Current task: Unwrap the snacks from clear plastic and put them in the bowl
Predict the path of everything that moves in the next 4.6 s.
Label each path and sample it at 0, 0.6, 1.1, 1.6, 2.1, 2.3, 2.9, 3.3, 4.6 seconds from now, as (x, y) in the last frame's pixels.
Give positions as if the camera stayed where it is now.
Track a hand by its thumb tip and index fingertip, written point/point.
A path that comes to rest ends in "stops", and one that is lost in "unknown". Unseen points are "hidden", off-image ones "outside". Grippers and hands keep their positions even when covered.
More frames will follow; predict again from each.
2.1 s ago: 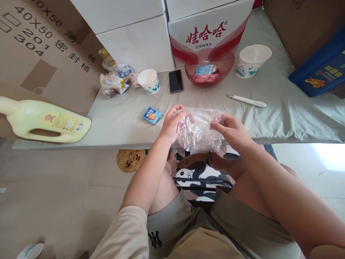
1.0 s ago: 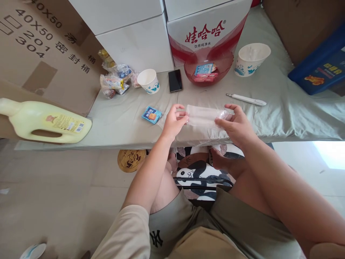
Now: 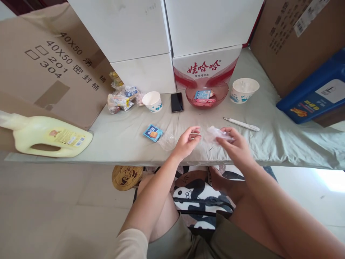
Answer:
clear plastic wrap: (217, 135) hidden hidden (243, 86) stops
blue snack packets: (153, 133) (153, 133) (153, 133) (155, 134) (166, 126) (169, 125) (181, 133) (184, 125) (170, 117)
clear plastic wrap: (166, 140) (166, 140) (166, 140) (169, 142) (176, 131) (178, 129) (185, 134) (186, 129) (173, 117)
white utility knife: (242, 124) (242, 124) (242, 124) (242, 124) (242, 124) (242, 124) (242, 124) (242, 124) (191, 129)
left hand: (203, 137)/(202, 130) (191, 131)/(191, 133) (157, 117)/(165, 124) (155, 134)/(148, 129) (167, 125)/(161, 118) (168, 123)/(166, 119) (180, 127)/(183, 125) (186, 130)/(184, 124) (176, 121)/(162, 113)
right hand: (216, 138)/(220, 133) (237, 91)/(235, 90) (235, 75)/(233, 78) (177, 146)/(176, 137) (170, 135)/(173, 131) (176, 130)/(177, 132) (180, 136)/(183, 124) (183, 128)/(190, 127) (194, 134)/(195, 137)

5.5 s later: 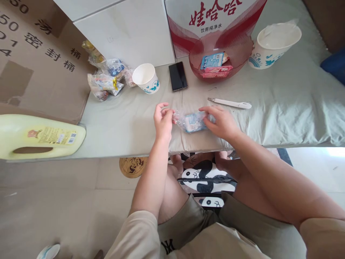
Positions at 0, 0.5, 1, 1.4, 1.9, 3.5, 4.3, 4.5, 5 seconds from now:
blue snack packets: (194, 122) (195, 119) (197, 124) (197, 124) (196, 128) (222, 55) stops
clear plastic wrap: (189, 121) (194, 120) (193, 135) (195, 137) (190, 138) (197, 125) (195, 126) (197, 126) (191, 128)
left hand: (173, 108)/(169, 106) (164, 111)/(168, 109) (171, 127)/(173, 128) (179, 129)/(178, 128) (186, 121)/(178, 114) (176, 104)/(175, 107) (187, 129)/(187, 118) (181, 130)/(184, 119) (166, 117)/(166, 118)
right hand: (204, 119)/(197, 112) (232, 103)/(225, 99) (209, 144)/(211, 145) (208, 127)/(204, 114) (194, 135)/(190, 118) (238, 34)/(240, 29) (209, 131)/(204, 114) (215, 126)/(212, 124) (220, 124)/(220, 123)

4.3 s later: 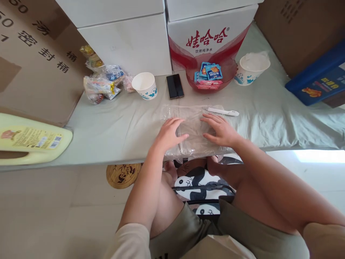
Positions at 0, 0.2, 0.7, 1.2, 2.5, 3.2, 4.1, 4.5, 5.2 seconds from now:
clear plastic wrap: (192, 132) (193, 132) (189, 132) (205, 133) (190, 130) (196, 137) (191, 136) (191, 140) (191, 129)
left hand: (185, 134)/(185, 124) (179, 135)/(181, 125) (166, 122)/(166, 123) (172, 130)/(171, 117) (192, 130)/(191, 124) (194, 123)/(189, 124) (185, 118)/(181, 121) (183, 118)/(179, 120) (177, 111)/(176, 110)
right hand: (204, 136)/(200, 121) (209, 132)/(207, 131) (215, 129)/(214, 129) (240, 106)/(245, 105) (201, 119)/(206, 112) (207, 121)/(211, 111) (197, 132)/(201, 124) (203, 139)/(198, 132) (200, 129)/(196, 130)

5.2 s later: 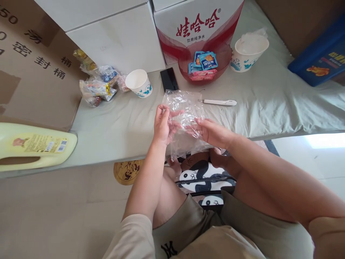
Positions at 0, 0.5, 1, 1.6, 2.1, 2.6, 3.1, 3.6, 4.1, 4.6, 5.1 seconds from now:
clear plastic wrap: (185, 122) (195, 120) (191, 121) (191, 124) (193, 117) (203, 120) (230, 96) (223, 102) (233, 20) hidden hidden
white paper cup with blue pattern: (249, 54) (249, 54) (249, 54) (249, 54) (249, 54) (249, 54) (249, 54) (249, 54) (249, 54) (253, 44) (284, 37)
left hand: (169, 105)/(169, 104) (184, 119)/(186, 114) (176, 107)/(180, 117) (182, 123)/(177, 107) (185, 120)/(185, 117) (188, 111)/(182, 118) (221, 103)/(212, 101) (232, 95)/(222, 101) (243, 29)/(243, 28) (252, 61)/(245, 56) (262, 40)/(266, 36)
right hand: (193, 121)/(191, 123) (196, 114)/(195, 111) (210, 102)/(205, 115) (199, 116)/(199, 101) (195, 117)/(199, 115) (223, 100)/(215, 117) (237, 101)/(240, 104) (237, 100)/(238, 94) (249, 82)/(243, 83) (238, 91)/(234, 91) (240, 90)/(238, 91)

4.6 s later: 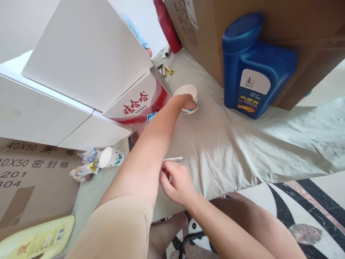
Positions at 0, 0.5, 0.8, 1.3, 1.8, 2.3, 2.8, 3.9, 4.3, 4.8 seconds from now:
white utility knife: (172, 159) (172, 159) (172, 159) (172, 159) (172, 159) (172, 159) (172, 159) (172, 159) (172, 159) (161, 173)
white paper cup with blue pattern: (187, 99) (196, 101) (92, 133) stops
white paper cup with blue pattern: (111, 158) (111, 158) (111, 158) (111, 158) (111, 158) (116, 171) (193, 133) (200, 126) stops
pink snack packets: (104, 160) (104, 160) (104, 160) (104, 160) (104, 160) (104, 160) (104, 160) (104, 167) (136, 172) (123, 186)
clear plastic wrap: (104, 160) (104, 160) (104, 160) (104, 160) (104, 160) (104, 160) (104, 160) (104, 167) (136, 172) (123, 186)
left hand: (193, 112)/(190, 106) (182, 107)/(184, 102) (162, 162)/(154, 173) (141, 189)/(141, 197) (133, 206)/(130, 215) (143, 215)/(144, 218) (155, 215)/(156, 220) (150, 200)/(157, 182) (144, 198)/(152, 196) (124, 187)/(130, 173)
right hand: (163, 175)/(160, 176) (159, 181)/(156, 183) (180, 169)/(178, 169) (189, 117)/(196, 106) (144, 151)/(148, 150) (112, 186)/(115, 185) (189, 156)/(188, 153) (110, 169)/(110, 167) (139, 178)/(137, 170) (146, 193)/(141, 193)

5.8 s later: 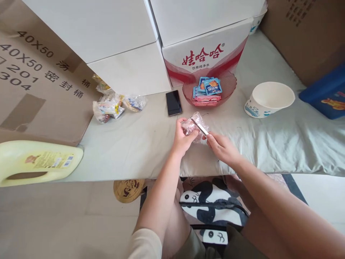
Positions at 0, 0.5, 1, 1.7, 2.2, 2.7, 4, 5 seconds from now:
white utility knife: (202, 129) (223, 129) (229, 134) stops
pink snack packets: (194, 127) (192, 130) (196, 137) (201, 137) (202, 136) (205, 137) (201, 136) (208, 144)
clear plastic wrap: (195, 125) (193, 130) (203, 138) (204, 137) (198, 135) (211, 138) (194, 135) (200, 143)
left hand: (200, 130)/(186, 122) (191, 126)/(178, 124) (190, 132)/(186, 131) (194, 137)/(191, 132) (175, 126)/(173, 128) (188, 138)/(184, 131) (173, 123)/(171, 125) (186, 127)/(186, 132)
right hand: (206, 135)/(203, 143) (225, 132)/(223, 128) (220, 140)/(213, 138) (224, 140)/(217, 138) (229, 139)/(222, 136) (236, 137)/(232, 128) (215, 149)/(214, 150) (211, 150)/(202, 134)

